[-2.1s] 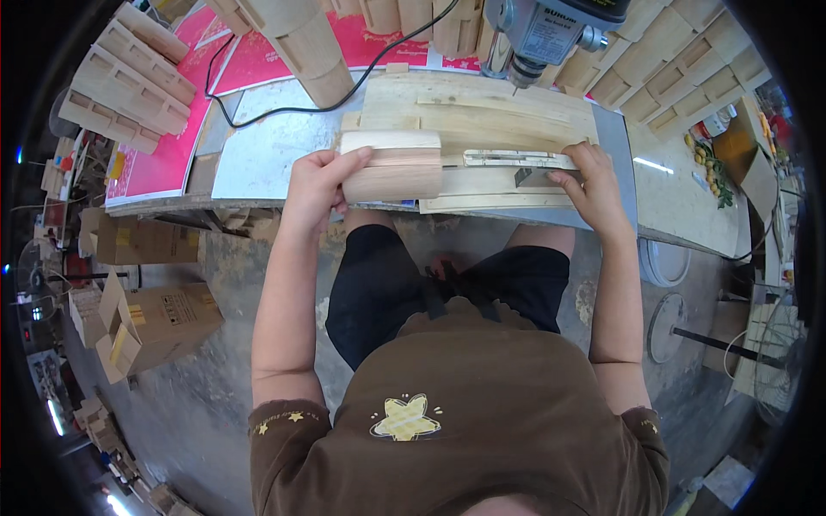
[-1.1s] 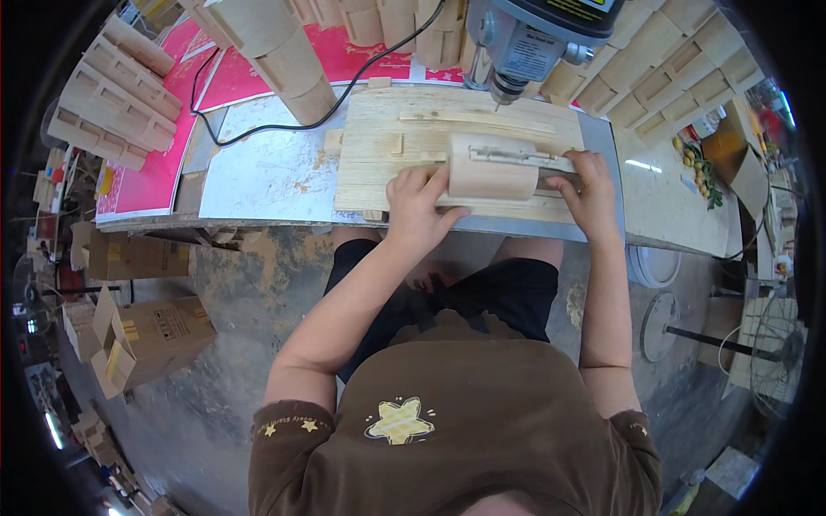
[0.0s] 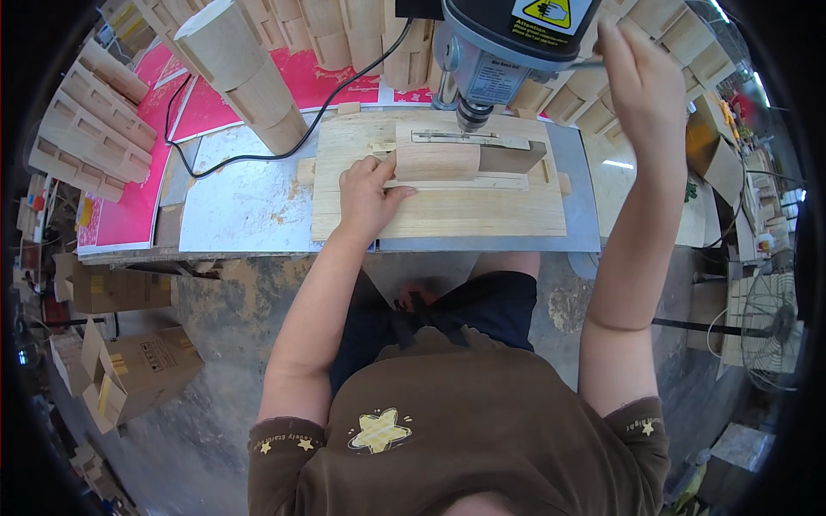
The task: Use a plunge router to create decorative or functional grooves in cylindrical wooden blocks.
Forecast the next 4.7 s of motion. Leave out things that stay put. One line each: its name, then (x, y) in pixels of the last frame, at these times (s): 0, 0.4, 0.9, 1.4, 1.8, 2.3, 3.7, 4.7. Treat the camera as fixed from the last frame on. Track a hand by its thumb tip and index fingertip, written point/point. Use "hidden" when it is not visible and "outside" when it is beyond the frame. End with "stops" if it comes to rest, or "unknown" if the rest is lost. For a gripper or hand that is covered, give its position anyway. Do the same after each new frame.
grooved cylindrical wooden block: (438, 152) (435, 151) (450, 151) (462, 152) (466, 152) (468, 149) (420, 216) (438, 151)
wooden jig with slotted guide arm: (475, 161) (473, 161) (485, 161) (497, 161) (498, 161) (503, 159) (456, 220) (470, 159)
metal drill press feed lever: (583, 64) (549, 97) (578, 57) (561, 83) (547, 106) hidden hidden hidden
left hand: (408, 195)/(400, 153) (409, 194)/(401, 156) (417, 192)/(408, 155) (433, 192)/(427, 153) (437, 191)/(431, 151) (439, 189)/(431, 151) (388, 213)/(387, 222) (412, 193)/(402, 151)
right hand: (595, 32)/(602, 36) (542, 141)/(540, 119) (591, 32)/(587, 47) (589, 80)/(581, 91) (536, 143)/(529, 136) outside (505, 209)/(509, 186) (508, 149)/(516, 121)

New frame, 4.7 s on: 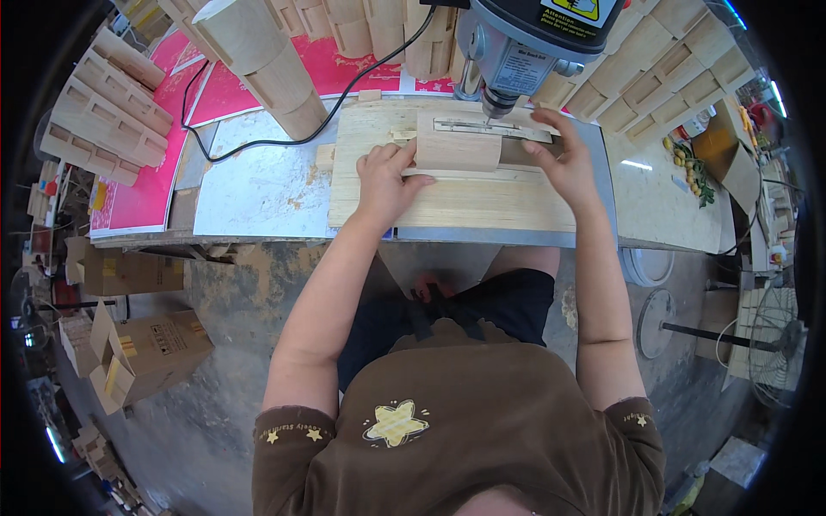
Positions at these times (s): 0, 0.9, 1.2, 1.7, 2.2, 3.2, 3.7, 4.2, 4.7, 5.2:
grooved cylindrical wooden block: (458, 142) (456, 142) (457, 144) (489, 143) (488, 143) (487, 142) (382, 220) (380, 223) (253, 200) (195, 229)
wooden jig with slotted guide arm: (490, 151) (493, 154) (493, 154) (521, 155) (519, 155) (521, 152) (486, 205) (477, 218) (471, 215) (481, 210)
left hand: (430, 183)/(421, 140) (427, 183)/(421, 141) (427, 183)/(421, 143) (456, 182)/(451, 141) (454, 181)/(451, 142) (459, 178)/(448, 145) (353, 248)/(338, 227) (349, 208)/(346, 229) (242, 213)/(228, 212) (215, 228)/(192, 226)
right hand: (528, 142)/(538, 114) (577, 135)/(570, 127) (570, 133)/(566, 126) outside (570, 136)/(561, 131) (551, 130)/(551, 123) (531, 195)/(533, 175) (522, 204)/(525, 183) (530, 204)/(532, 182) (535, 201)/(538, 180)

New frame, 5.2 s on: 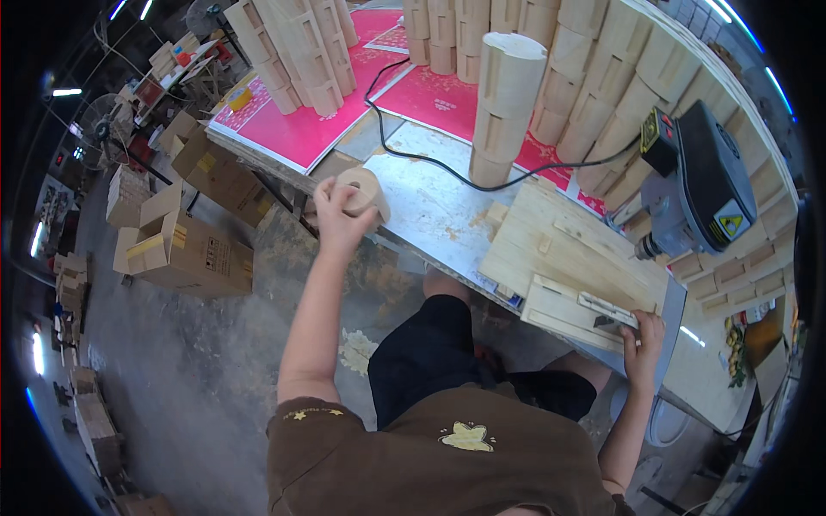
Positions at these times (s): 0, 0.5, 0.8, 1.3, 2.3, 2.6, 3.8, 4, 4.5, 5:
grooved cylindrical wooden block: (360, 196) (316, 146) (287, 111) (292, 101) (301, 103) stops
grooved cylindrical wooden block: (511, 75) (511, 75) (511, 75) (511, 75) (577, 151) (562, 276) (607, 286) (611, 267) (593, 260) (588, 261)
wooden jig with slotted guide arm: (585, 319) (592, 332) (598, 339) (596, 343) (588, 317) (603, 310) (622, 303) (628, 285) (614, 281) (611, 281)
left hand: (371, 207)/(351, 190) (339, 166)/(310, 154) (301, 122)/(280, 118) (301, 113)/(271, 119) (568, 186)/(582, 111) (538, 292)/(581, 253) (571, 320)/(580, 268) (574, 297)/(582, 251) (556, 280)/(568, 248) (556, 279)/(567, 247)
right hand: (625, 330)/(636, 315) (621, 346)/(639, 334) (624, 354)/(643, 343) (625, 360)/(640, 346) (616, 335)/(636, 320) (628, 327)/(647, 312) (630, 316)/(669, 299) (634, 295)/(673, 283) (703, 266)/(718, 248) (735, 254)/(732, 251)

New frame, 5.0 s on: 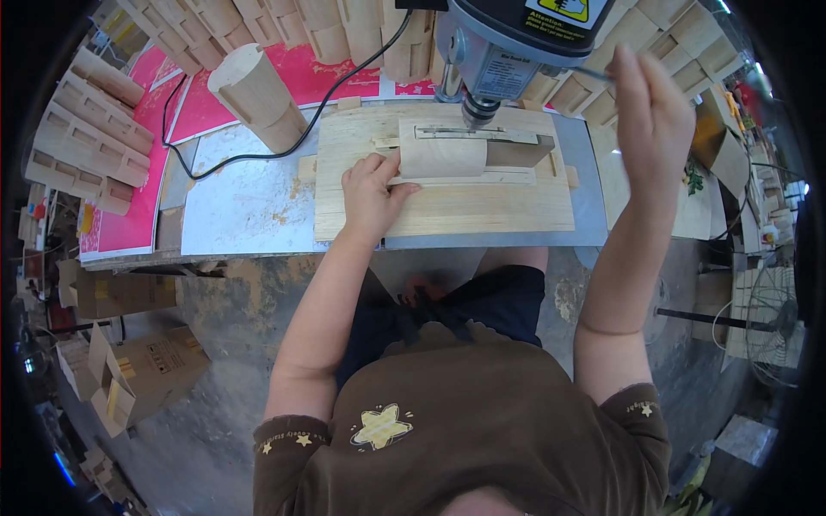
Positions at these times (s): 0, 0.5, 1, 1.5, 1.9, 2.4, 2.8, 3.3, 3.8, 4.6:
grooved cylindrical wooden block: (443, 150) (442, 150) (471, 149) (467, 150) (467, 149) (469, 146) (455, 167) (323, 245) (398, 214) (458, 143)
wooden jig with slotted guide arm: (481, 157) (483, 159) (511, 159) (508, 160) (508, 159) (511, 158) (496, 174) (475, 222) (468, 221) (491, 161)
metal drill press feed lever: (591, 74) (564, 101) (571, 98) (579, 94) (561, 100) hidden hidden hidden hidden hidden
left hand: (417, 189)/(408, 151) (416, 189)/(408, 153) (440, 185)/(435, 149) (440, 186)/(437, 151) (441, 185)/(436, 151) (456, 184)/(443, 151) (430, 195)/(417, 177) (298, 271)/(287, 257) (369, 209)/(364, 234) (432, 196)/(415, 150)
right hand: (622, 54)/(616, 52) (547, 139)/(546, 126) outside (589, 129)/(574, 129) (549, 141)/(545, 133) outside (529, 167)/(532, 149) (528, 210)/(527, 189) (518, 210)/(519, 190) (517, 157)/(535, 109)

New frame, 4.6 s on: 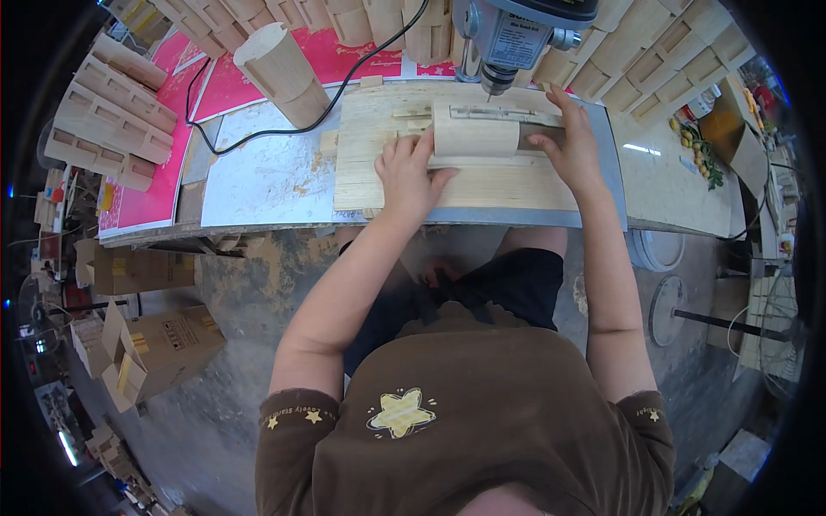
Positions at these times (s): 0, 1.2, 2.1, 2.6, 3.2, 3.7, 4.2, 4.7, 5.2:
grooved cylindrical wooden block: (476, 128) (460, 126) (490, 126) (489, 125) (481, 127) (492, 123) (346, 175) (389, 191) (395, 190)
wooden jig with slotted guide arm: (506, 139) (499, 136) (524, 137) (523, 137) (518, 138) (526, 134) (500, 169) (472, 190) (476, 193)
metal drill press feed lever: hidden (584, 60) (583, 68) (582, 72) (588, 31) hidden hidden hidden hidden
left hand: (449, 173)/(432, 128) (433, 167)/(423, 126) (464, 164)/(454, 122) (462, 165)/(449, 125) (457, 166)/(444, 128) (469, 156)/(453, 127) (330, 195)/(319, 189) (353, 172)/(357, 192) (368, 172)/(364, 193)
right hand: (532, 136)/(548, 88) (597, 94)/(591, 85) outside (588, 110)/(576, 104) (623, 3)/(607, 6) (559, 87)/(557, 69) (545, 162)/(547, 142) (518, 176)/(520, 153) (520, 176)/(521, 155)

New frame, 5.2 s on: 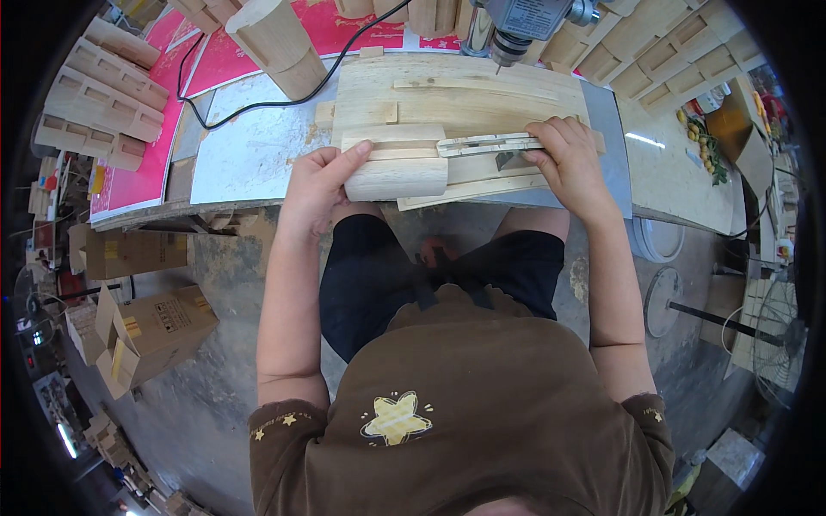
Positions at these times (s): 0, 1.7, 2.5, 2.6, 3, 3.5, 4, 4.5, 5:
grooved cylindrical wooden block: (395, 163) (467, 100) (457, 102) (458, 101) (500, 103) (497, 104) (500, 97) (497, 105) (237, 173)
wooden jig with slotted guide arm: (480, 169) (506, 111) (499, 113) (500, 112) (537, 118) (533, 117) (536, 110) (535, 116) (517, 155)
metal drill press feed lever: hidden hidden (598, 43) (614, 21) (628, 4) (588, 53) outside hidden hidden
left hand: (366, 142)/(362, 165) (434, 140)/(431, 99) (431, 141)/(427, 105) (434, 141)/(430, 104) (461, 139)/(459, 101) (462, 139)/(460, 100) (469, 136)/(463, 96) (475, 137)/(457, 109) (245, 198)/(224, 178)
right hand: (528, 153)/(530, 132) outside (604, 72)/(596, 67) (641, 11)/(632, 23) outside (572, 91)/(568, 81) outside (568, 125)/(563, 95) (577, 162)/(574, 142)

